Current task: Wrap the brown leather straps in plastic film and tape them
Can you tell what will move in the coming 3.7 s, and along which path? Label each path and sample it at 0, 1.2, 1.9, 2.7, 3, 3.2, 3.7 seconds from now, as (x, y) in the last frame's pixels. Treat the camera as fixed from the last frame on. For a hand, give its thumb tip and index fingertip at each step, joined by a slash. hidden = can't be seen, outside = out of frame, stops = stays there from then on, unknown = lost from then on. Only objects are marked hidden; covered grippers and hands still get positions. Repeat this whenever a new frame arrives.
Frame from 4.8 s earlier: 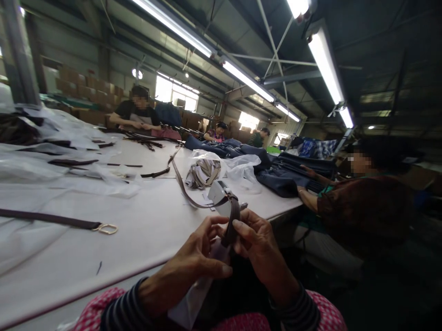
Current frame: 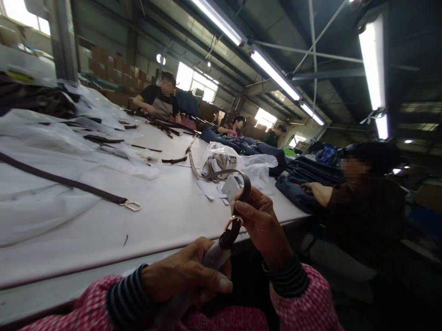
brown leather strap with gold clasps: (231, 172) (226, 182) (263, 190) (248, 187) (255, 184) (260, 181) (257, 221)
clear plastic film sleeve: (211, 262) (212, 251) (235, 251) (234, 236) (241, 246) (239, 257) (247, 243)
left hand: (233, 287)/(219, 288) (241, 257)/(218, 274) (264, 255)/(250, 250) (257, 234)/(247, 242) (263, 231)/(256, 244) (255, 217)/(255, 243) (253, 228)/(244, 251)
right hand: (233, 204)/(235, 201) (223, 221)/(228, 220) (262, 215)/(265, 217) (247, 216)/(250, 219) (282, 186)/(264, 188) (288, 183)/(267, 184) (272, 200)/(247, 187)

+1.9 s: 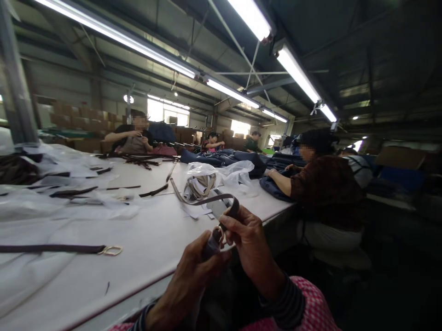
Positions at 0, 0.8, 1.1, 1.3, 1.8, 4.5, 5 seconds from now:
brown leather strap with gold clasps: (221, 197) (213, 197) (216, 193) (218, 190) (216, 224) (284, 164) (268, 145)
clear plastic film sleeve: (208, 257) (208, 245) (212, 251) (210, 261) (209, 245) (261, 205) (260, 182)
left hand: (231, 251)/(223, 252) (225, 235)/(222, 247) (227, 231)/(227, 245) (218, 222)/(224, 244) (210, 230)/(211, 253) (268, 182)/(265, 206) (288, 75)/(298, 92)
right hand: (220, 218)/(225, 219) (215, 223)/(219, 225) (238, 188)/(225, 194) (240, 184)/(223, 190) (223, 203)/(207, 198) outside/(374, 4) outside

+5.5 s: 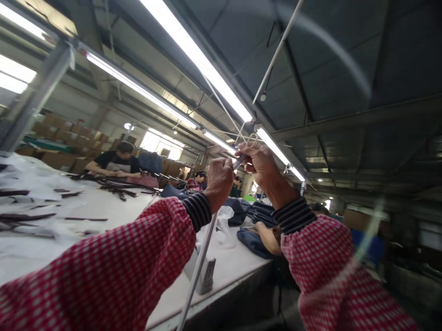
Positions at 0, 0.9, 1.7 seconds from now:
brown leather strap with gold clasps: (206, 244) (182, 256) (229, 286)
clear plastic film sleeve: (204, 248) (180, 261) (228, 291)
left hand: (234, 159)/(235, 171) (216, 173)/(213, 174) (207, 238)/(203, 231)
right hand: (239, 147)/(241, 149) (212, 174)/(205, 182) (219, 243)/(222, 264)

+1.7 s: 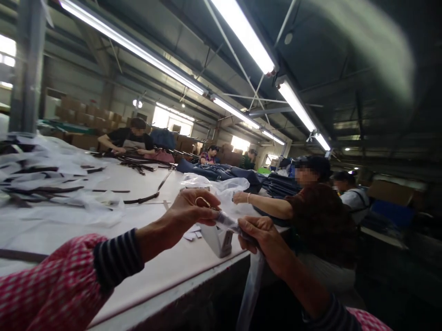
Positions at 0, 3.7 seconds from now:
left hand: (224, 213)/(218, 205) (241, 239)/(240, 258)
right hand: (239, 217)/(244, 239) (258, 300)/(259, 264)

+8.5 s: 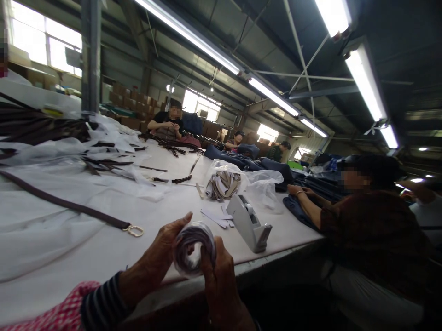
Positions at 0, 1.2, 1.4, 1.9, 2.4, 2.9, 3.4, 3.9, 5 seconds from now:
brown leather strap with gold clasps: (194, 248) (182, 242) (186, 236) (185, 238) (185, 210) (175, 210) (175, 209) (177, 209) (176, 218)
clear plastic film sleeve: (194, 248) (182, 242) (186, 236) (185, 238) (185, 210) (175, 210) (175, 209) (177, 209) (176, 218)
small paper strip: hidden hidden hidden (208, 215) (208, 214) (208, 212) (206, 214) (220, 203) (188, 228)
left hand: (193, 216)/(191, 243) (178, 253)/(183, 244) (182, 247)/(185, 242) (182, 245)/(179, 248) (189, 200)/(185, 212) (178, 199)/(177, 210) (178, 198)/(178, 209) (179, 199)/(181, 208) (186, 213)/(181, 222)
right hand: (203, 259)/(199, 253) (189, 246)/(187, 244) (186, 247)/(184, 242) (213, 220)/(214, 220) (212, 219)/(214, 216) (216, 216)/(215, 219) (214, 218)/(213, 222) (220, 206)/(219, 210) (195, 230)/(186, 232)

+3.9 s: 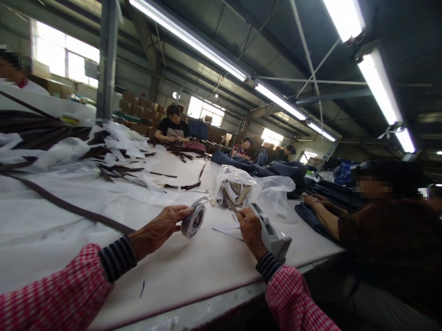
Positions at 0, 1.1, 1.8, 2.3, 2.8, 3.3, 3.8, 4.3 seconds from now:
brown leather strap with gold clasps: (194, 219) (194, 229) (199, 244) (197, 252) (199, 241) (198, 249) (199, 243) (201, 245)
clear plastic film sleeve: (194, 219) (194, 229) (199, 244) (197, 252) (199, 241) (198, 249) (200, 247) (201, 245)
small paper strip: (235, 211) (206, 240) (202, 257) (201, 247) (201, 240) (198, 250) (197, 253) (197, 255)
left hand: (196, 208)/(197, 218) (205, 224)/(199, 233) (204, 253)/(202, 258) (202, 243)/(205, 237) (206, 252)/(200, 248) (198, 256)/(203, 251) (201, 254)/(203, 258) (200, 257)/(196, 258)
right hand: (236, 215)/(234, 219) (214, 242)/(205, 244) (202, 257)/(200, 264) (202, 253)/(202, 251) (199, 249)/(200, 251) (203, 248)/(200, 251) (200, 255)/(192, 251) (211, 272)/(196, 256)

